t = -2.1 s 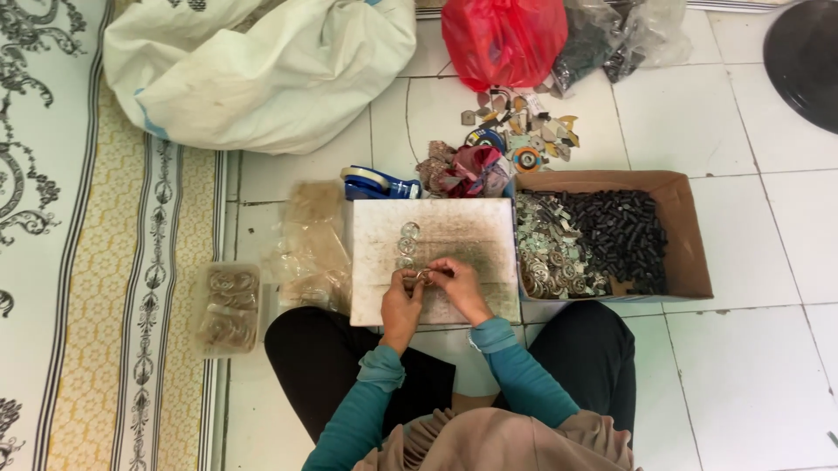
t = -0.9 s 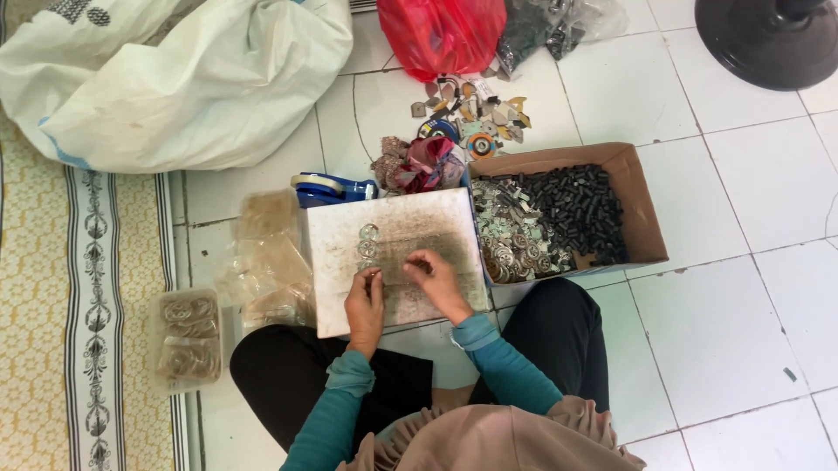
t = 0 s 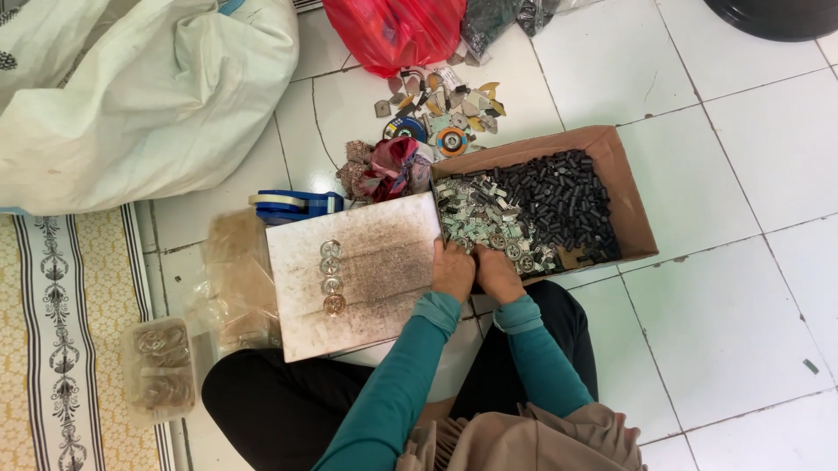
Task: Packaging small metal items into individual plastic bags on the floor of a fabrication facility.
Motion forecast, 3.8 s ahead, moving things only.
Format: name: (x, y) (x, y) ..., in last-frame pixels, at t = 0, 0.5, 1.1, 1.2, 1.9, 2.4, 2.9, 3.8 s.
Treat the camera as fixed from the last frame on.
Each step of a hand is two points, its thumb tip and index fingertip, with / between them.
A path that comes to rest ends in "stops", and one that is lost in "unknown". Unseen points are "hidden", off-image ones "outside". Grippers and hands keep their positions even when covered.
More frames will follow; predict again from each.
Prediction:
round silver metal disc: hidden (472, 257) (347, 329) (331, 333) (335, 331) (334, 326) (328, 333) (328, 333)
left hand: (461, 261)/(464, 265) (471, 264)/(474, 250) (341, 334)/(341, 336) (319, 339)/(326, 339) (320, 342)/(326, 337) (330, 324)/(340, 318) (465, 263)/(462, 254) (465, 259)/(469, 240)
right hand: (482, 269)/(473, 251) (482, 262)/(483, 254) (369, 326)/(365, 320) (349, 330)/(345, 326) (350, 332)/(341, 329) (381, 311)/(361, 306) (479, 251)/(473, 243) (487, 249)/(487, 243)

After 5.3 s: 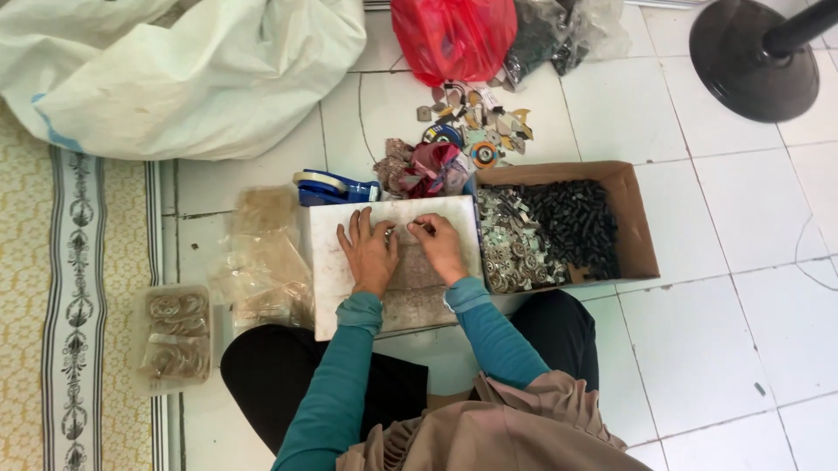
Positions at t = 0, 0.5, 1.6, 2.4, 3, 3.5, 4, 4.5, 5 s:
round silver metal disc: hidden hidden (453, 245) (390, 250) stops
round copper-toned metal disc: hidden hidden hidden hidden hidden hidden hidden (449, 250) (388, 269)
left hand: (393, 234)/(390, 228) (496, 259)/(505, 245) (451, 252)/(450, 236) (385, 259)/(379, 245) (493, 248)/(498, 239) (486, 266)/(486, 255) (488, 263)/(488, 254) (425, 266)/(435, 252) (377, 289)/(379, 275)
right hand: (408, 225)/(415, 225) (515, 242)/(518, 231) (459, 247)/(459, 239) (393, 251)/(400, 244) (504, 235)/(504, 229) (500, 258)/(489, 245) (500, 256)/(493, 246) (453, 255)/(456, 241) (390, 274)/(389, 259)

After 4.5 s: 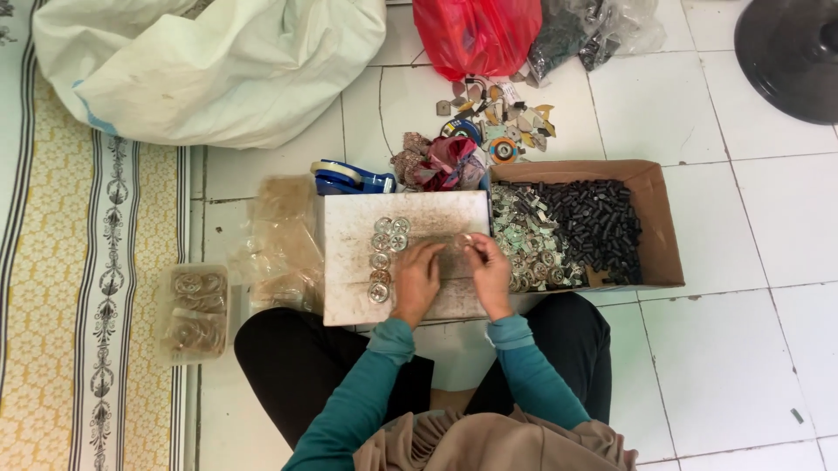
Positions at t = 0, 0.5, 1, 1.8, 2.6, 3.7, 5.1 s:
round copper-toned metal disc: (460, 243) (397, 260) (392, 260) (401, 265) stops
round silver metal disc: hidden hidden hidden hidden (472, 256) (399, 275) (406, 283)
left hand: (435, 259)/(445, 245) (386, 278)/(389, 265) (389, 274)/(394, 260) (496, 273)/(494, 271) (463, 267)/(464, 251) (405, 288)/(410, 276) (488, 270)/(495, 267)
right hand: (464, 249)/(467, 235) (401, 265)/(402, 251) (408, 259)/(410, 242) (513, 274)/(508, 263) (478, 257)/(484, 251) (419, 265)/(424, 260) (513, 257)/(516, 254)

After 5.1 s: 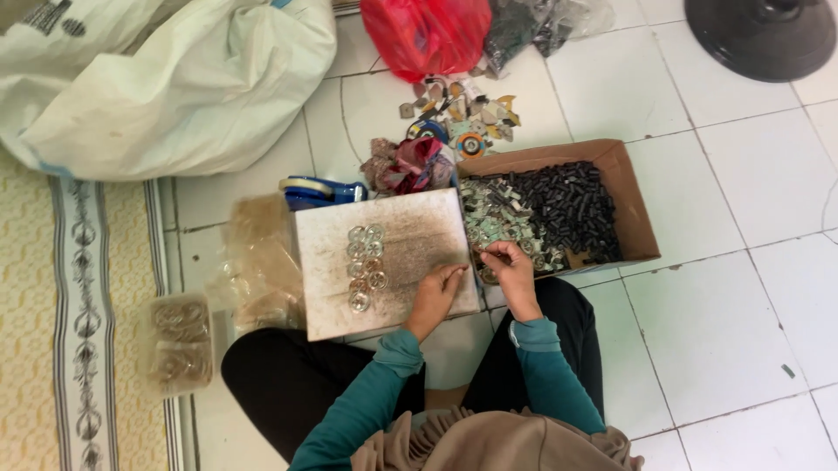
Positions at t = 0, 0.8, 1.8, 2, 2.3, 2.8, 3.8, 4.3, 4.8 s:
small clear plastic bag: hidden hidden hidden (273, 331) (248, 315) (257, 289) (266, 365) (304, 392) (335, 379)
round silver metal disc: (482, 253) (379, 314) (374, 323) stops
left hand: (459, 271)/(467, 267) (378, 327)/(373, 310) (279, 340)/(277, 322) (255, 341)/(255, 326) (258, 339)/(264, 333) (232, 350)/(218, 333) (215, 368)/(186, 359) (278, 386)/(246, 357) (329, 384)/(317, 353)
right hand: (484, 256)/(487, 252) (393, 314)/(392, 302) (355, 312)/(352, 307) (303, 321)/(294, 317) (258, 327)/(245, 325) (246, 323)/(213, 296) (309, 318)/(309, 314) (333, 384)/(333, 378) (348, 375)/(343, 346)

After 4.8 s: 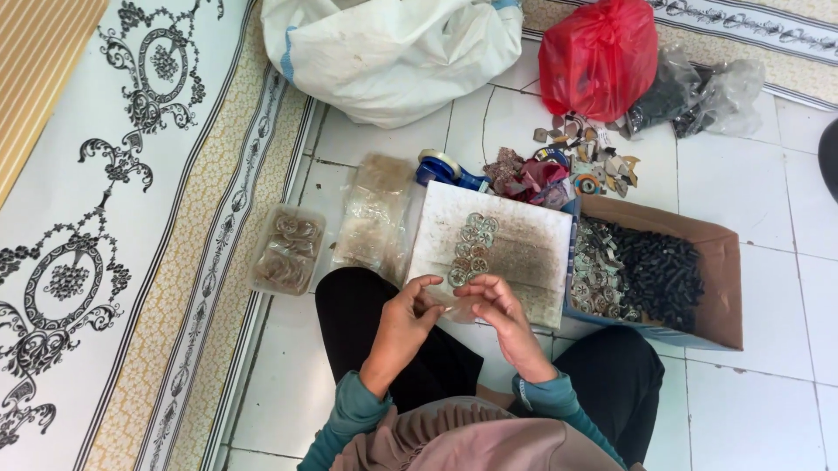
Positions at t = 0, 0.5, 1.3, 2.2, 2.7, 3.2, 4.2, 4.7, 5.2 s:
small clear plastic bag: (452, 306) (463, 345) (454, 311) (460, 285) (460, 265) (460, 267) (472, 262) (483, 273) (469, 262)
left hand: (441, 310)/(439, 281) (445, 336)/(448, 318) (436, 293)/(448, 280) (444, 287)/(465, 288) (430, 275)/(455, 242) (430, 267)/(452, 239) (445, 269)/(468, 232) (453, 284)/(477, 245) (447, 261)/(460, 233)
right hand: (471, 305)/(470, 281) (457, 329)/(456, 322) (485, 274)/(489, 264) (481, 285)/(469, 270) (473, 272)/(473, 258) (469, 287)/(464, 268) (495, 253)/(496, 242) (483, 269)/(489, 261) (473, 260)/(483, 240)

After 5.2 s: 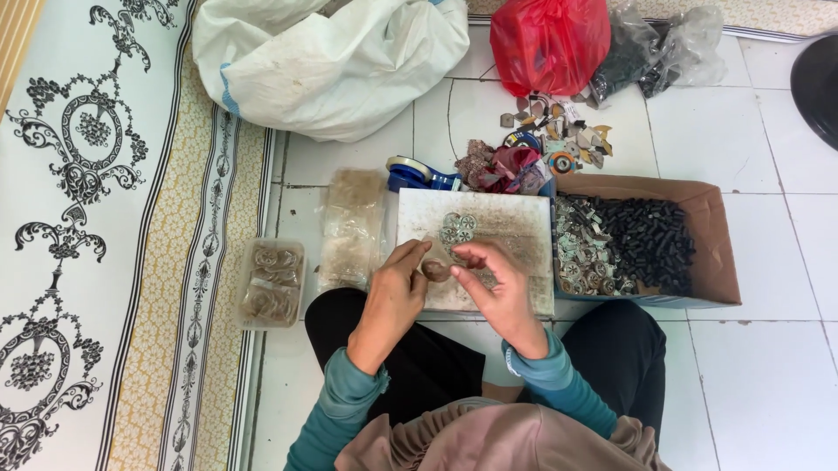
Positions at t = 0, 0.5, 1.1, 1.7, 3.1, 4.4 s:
small clear plastic bag: (441, 272) (433, 267) (440, 269) (461, 261) (461, 259) (452, 258)
round silver metal disc: (453, 252) (456, 253) (467, 252) (481, 236) (488, 235) (506, 237)
left hand: (418, 275)/(429, 244) (411, 270)/(423, 240) (418, 279)/(430, 247) (433, 273)/(451, 230) (432, 272)/(447, 227) (430, 270)/(443, 234)
right hand: (447, 269)/(452, 247) (447, 276)/(448, 256) (472, 260)/(477, 248) (482, 237)/(480, 227) (492, 225)/(489, 216) (507, 238)/(521, 228)

